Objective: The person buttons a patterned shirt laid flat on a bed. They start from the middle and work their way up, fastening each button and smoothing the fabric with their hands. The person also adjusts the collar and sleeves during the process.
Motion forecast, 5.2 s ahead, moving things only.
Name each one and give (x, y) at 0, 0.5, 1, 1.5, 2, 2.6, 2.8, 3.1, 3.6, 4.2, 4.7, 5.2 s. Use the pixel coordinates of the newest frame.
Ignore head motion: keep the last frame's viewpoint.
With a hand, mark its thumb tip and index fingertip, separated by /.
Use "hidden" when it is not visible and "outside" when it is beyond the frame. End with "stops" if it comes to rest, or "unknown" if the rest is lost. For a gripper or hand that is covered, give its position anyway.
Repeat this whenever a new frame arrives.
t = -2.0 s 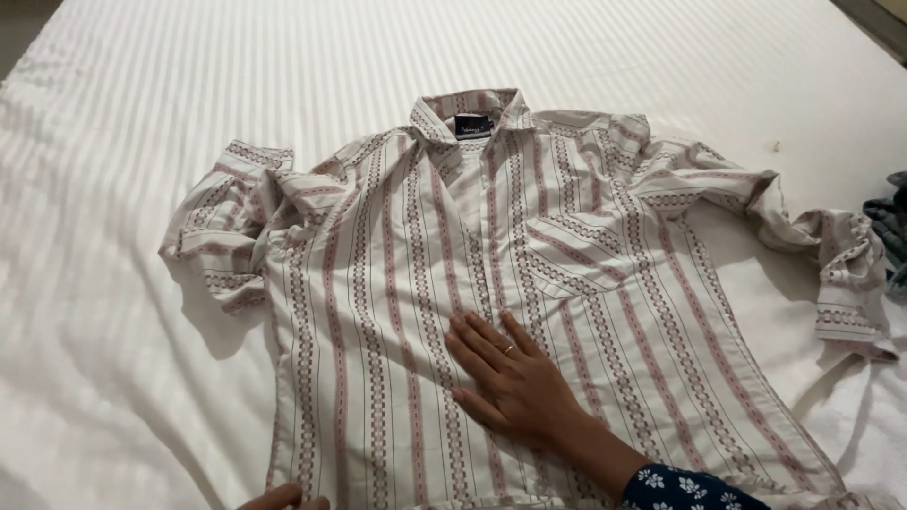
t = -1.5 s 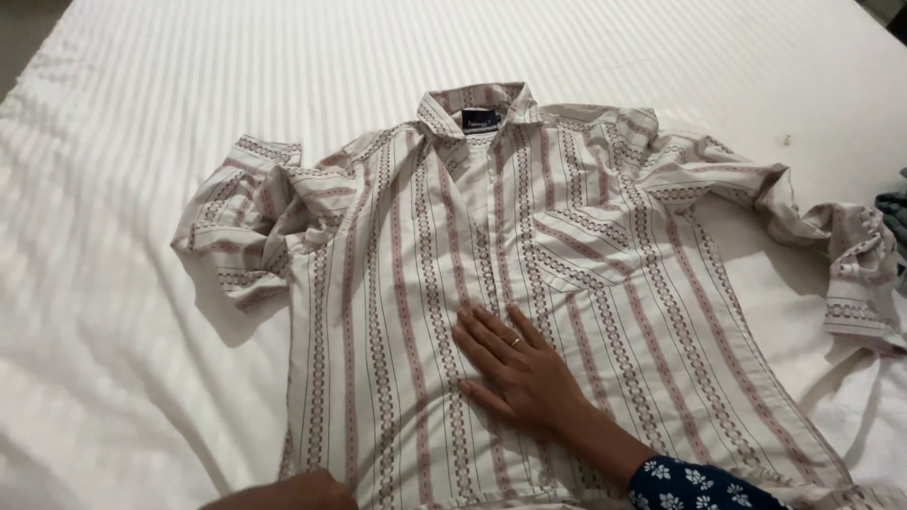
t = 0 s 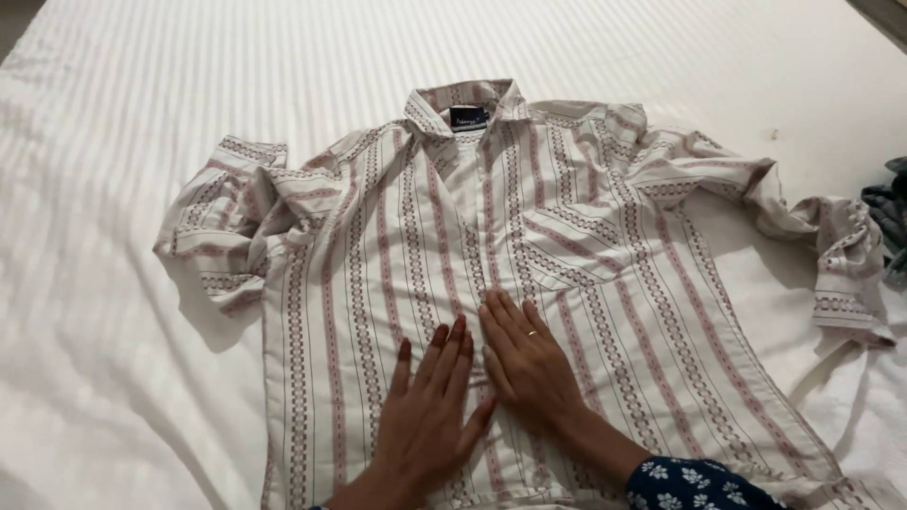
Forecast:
left hand: (489, 402)/(462, 334) (384, 287)/(355, 246) (479, 312)/(477, 269) (480, 287)/(464, 299) (478, 299)/(465, 306) (484, 293)/(472, 305) (483, 297)/(476, 306) (484, 297)/(477, 309) (482, 282)/(477, 301) (484, 298)/(479, 307) (484, 285)/(488, 307) (480, 287)/(474, 296)
right hand: (486, 349)/(485, 306) (526, 326)/(529, 283) (492, 304)/(492, 270) (493, 298)/(503, 299) (495, 296)/(497, 299) (497, 297)/(492, 299) (496, 298)/(491, 301) (500, 292)/(493, 297) (500, 289)/(497, 295) (493, 290)/(492, 299) (492, 294)/(490, 295) (493, 287)/(487, 284)

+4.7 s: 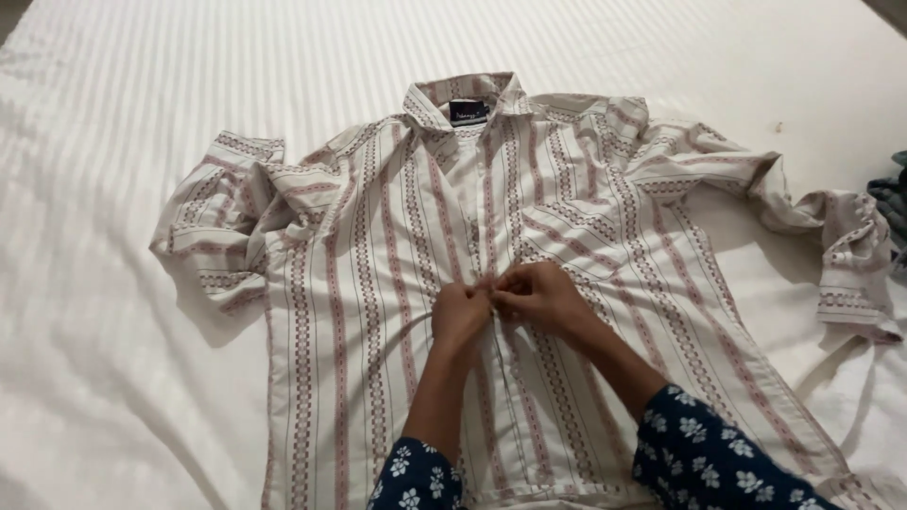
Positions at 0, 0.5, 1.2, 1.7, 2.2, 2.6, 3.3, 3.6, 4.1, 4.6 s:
left hand: (489, 286)/(494, 307) (485, 287)/(479, 296) (486, 292)/(478, 301) (484, 298)/(464, 300) (479, 293)/(477, 300) (488, 299)/(480, 303) (482, 299)/(466, 296) (483, 289)/(467, 292) (487, 270)/(494, 249) (482, 258)/(494, 229)
right hand: (498, 294)/(496, 295) (499, 288)/(493, 284) (494, 286)/(492, 287) (497, 296)/(491, 283) (496, 297)/(493, 282) (496, 296)/(501, 291) (493, 284)/(504, 289) (494, 285)/(501, 284) (515, 295)/(517, 270) (491, 380)/(515, 325)

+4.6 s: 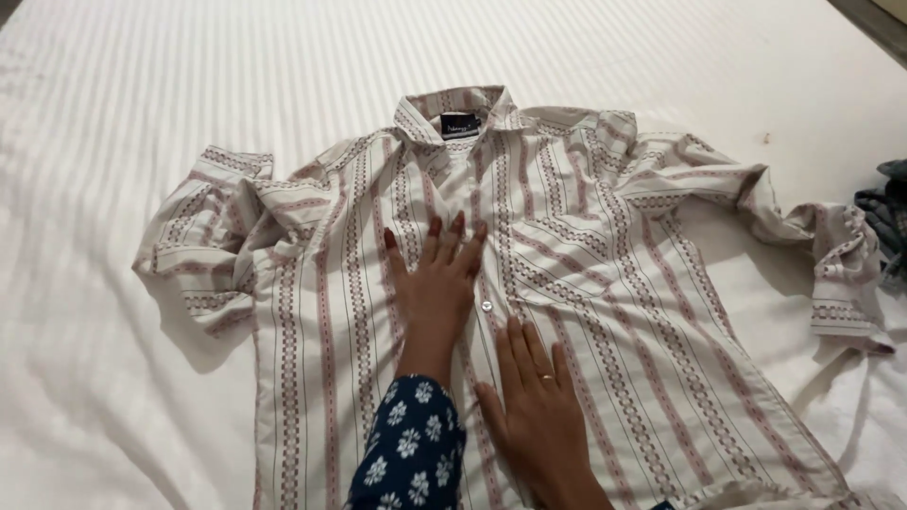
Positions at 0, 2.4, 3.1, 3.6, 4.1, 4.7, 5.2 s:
white shirt with pink patterned stripes: (489, 305) hidden hidden (499, 338) (501, 327) stops

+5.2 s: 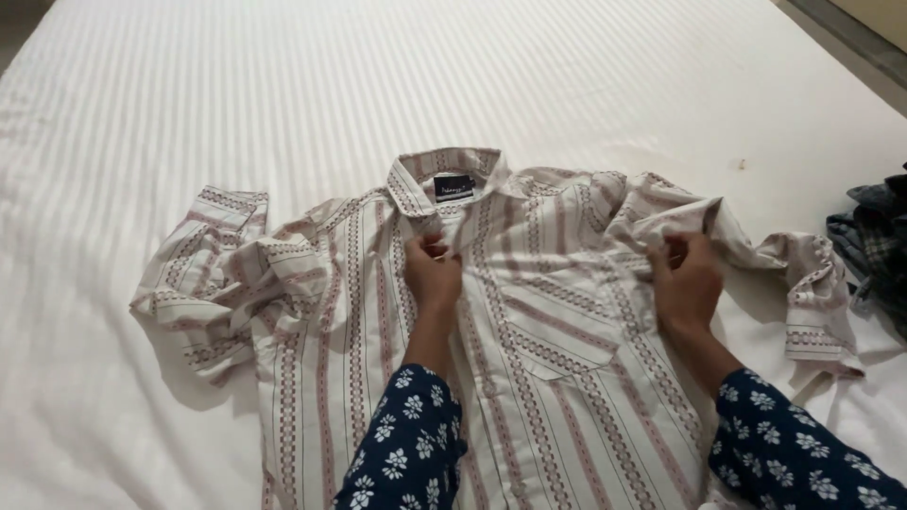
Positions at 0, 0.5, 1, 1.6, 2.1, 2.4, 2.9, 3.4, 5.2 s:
left hand: (457, 261)/(444, 239) (519, 290)/(501, 256) (490, 315)/(449, 273) (468, 353)/(436, 299) (414, 344)/(383, 290) (430, 413)/(424, 351) (287, 359)/(255, 357) (277, 343)/(225, 364) unknown
right hand: (653, 248)/(671, 242) (586, 382)/(595, 323) (636, 352)/(655, 299) (518, 388)/(516, 328) (543, 345)/(557, 294) (482, 403)/(478, 336) (470, 456)/(450, 395) (467, 456)/(448, 397) (472, 447)/(450, 393)

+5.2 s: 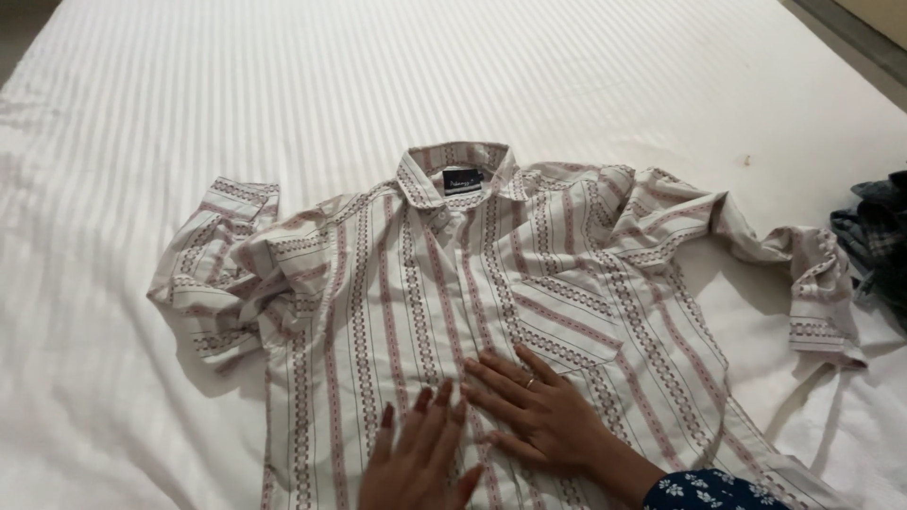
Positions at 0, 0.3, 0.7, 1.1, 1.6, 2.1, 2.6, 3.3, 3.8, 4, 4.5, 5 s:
right hand: (485, 434)/(463, 381) (488, 431)/(463, 381) (487, 432)/(464, 382) (486, 430)/(464, 379) (487, 430)/(463, 382) (488, 429)/(464, 378) (503, 352)/(502, 296) (559, 286)/(561, 239) (472, 313)/(491, 300) (486, 297)/(493, 291) stops

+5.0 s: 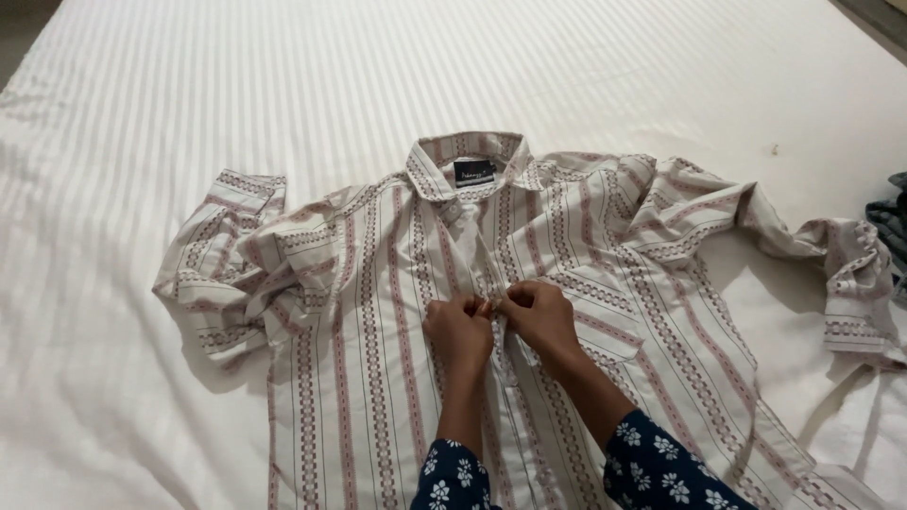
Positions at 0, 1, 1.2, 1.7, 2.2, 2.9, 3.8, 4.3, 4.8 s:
left hand: (486, 306)/(475, 307) (489, 312)/(479, 312) (485, 305)/(478, 310) (487, 309)/(475, 310) (480, 294)/(464, 304) (486, 290)/(488, 259) (490, 277)/(490, 246) (506, 296)/(517, 260) (507, 291)/(507, 252)
right hand: (499, 302)/(502, 304) (497, 322)/(494, 308) (496, 310)/(492, 305) (494, 303)/(499, 303) (499, 298)/(500, 296) (503, 393)/(507, 339) outside/(479, 491) (499, 464)/(471, 393) outside/(485, 492)

